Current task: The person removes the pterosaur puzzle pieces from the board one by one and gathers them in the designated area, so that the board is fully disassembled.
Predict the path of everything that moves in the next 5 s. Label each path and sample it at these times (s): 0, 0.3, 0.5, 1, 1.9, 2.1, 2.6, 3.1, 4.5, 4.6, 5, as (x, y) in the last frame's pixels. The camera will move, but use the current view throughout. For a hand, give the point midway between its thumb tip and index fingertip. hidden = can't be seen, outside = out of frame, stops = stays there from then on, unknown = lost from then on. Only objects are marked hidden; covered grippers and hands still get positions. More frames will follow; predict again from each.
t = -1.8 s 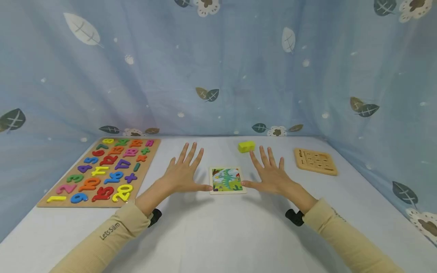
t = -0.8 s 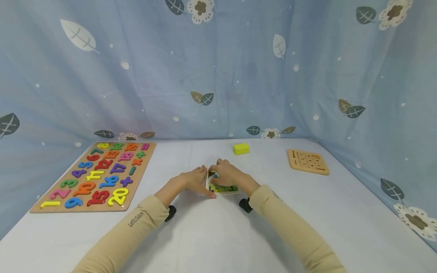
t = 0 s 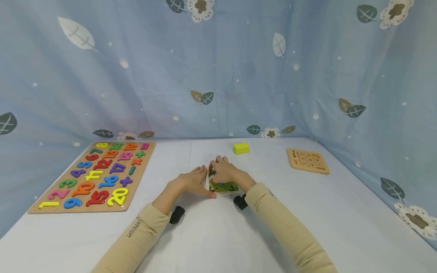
puzzle corner piece with brown and green tree: (213, 172) (213, 171) (213, 170) (211, 167) (226, 162) (232, 162) (244, 166) (247, 169) hidden hidden hidden
right hand: (208, 177) (208, 175) (207, 175) (207, 173) (220, 167) (226, 168) (240, 171) (244, 173) (224, 171) (221, 172) (216, 174)

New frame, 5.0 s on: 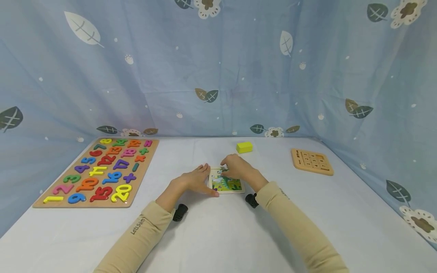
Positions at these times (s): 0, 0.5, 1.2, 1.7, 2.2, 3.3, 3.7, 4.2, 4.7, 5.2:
puzzle edge piece with teal pterosaur head: (225, 171) (225, 170) (225, 169) (225, 169) (225, 170) (241, 167) (249, 167) (258, 167) (262, 169) (262, 170)
right hand: (219, 173) (220, 175) (220, 173) (219, 174) (220, 175) (236, 172) (246, 172) (255, 171) (259, 173) (259, 173)

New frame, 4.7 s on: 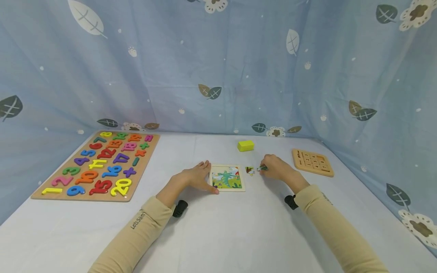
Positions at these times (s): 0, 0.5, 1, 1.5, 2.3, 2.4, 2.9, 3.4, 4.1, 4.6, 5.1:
right hand: (260, 173) (260, 173) (253, 168) (236, 170) (231, 173) (231, 173) (231, 173) (231, 174) (232, 172) (230, 171) (235, 167)

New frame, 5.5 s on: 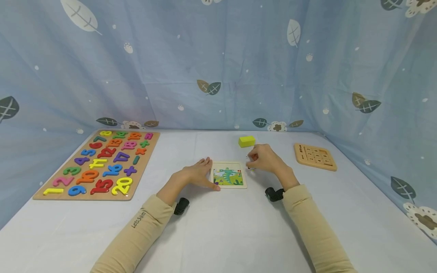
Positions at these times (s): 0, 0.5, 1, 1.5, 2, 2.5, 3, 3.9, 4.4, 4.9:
pale puzzle corner piece with red spot: (251, 161) (265, 161) (277, 164) (278, 165) (279, 165) hidden hidden (279, 168) stops
right hand: (246, 162) (262, 164) (274, 167) (276, 167) (276, 167) (265, 164) (245, 166) (219, 170) (213, 170) (213, 170)

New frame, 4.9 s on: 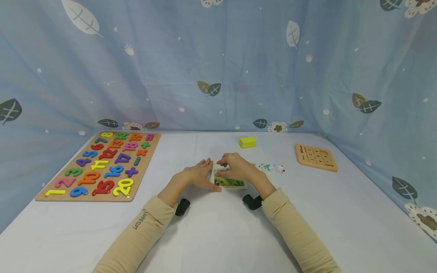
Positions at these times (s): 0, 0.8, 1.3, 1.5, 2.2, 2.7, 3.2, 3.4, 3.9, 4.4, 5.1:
puzzle edge piece with wing tip and greenery: (220, 172) (222, 172) (221, 172) (221, 172) (222, 171) (222, 173) (221, 172) (221, 172) (223, 167) (237, 167) (250, 170)
right hand: (214, 171) (214, 176) (213, 176) (213, 176) (215, 173) (213, 177) (213, 178) (213, 177) (215, 171) (228, 171) (243, 175)

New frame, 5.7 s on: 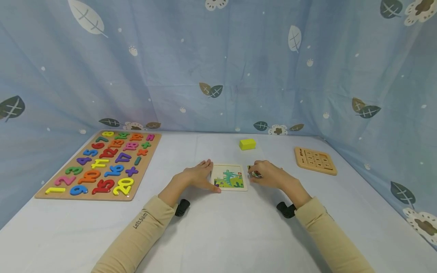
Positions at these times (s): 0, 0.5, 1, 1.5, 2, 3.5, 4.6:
right hand: (248, 179) (249, 181) (250, 182) (250, 182) (247, 180) (222, 173) (222, 177)

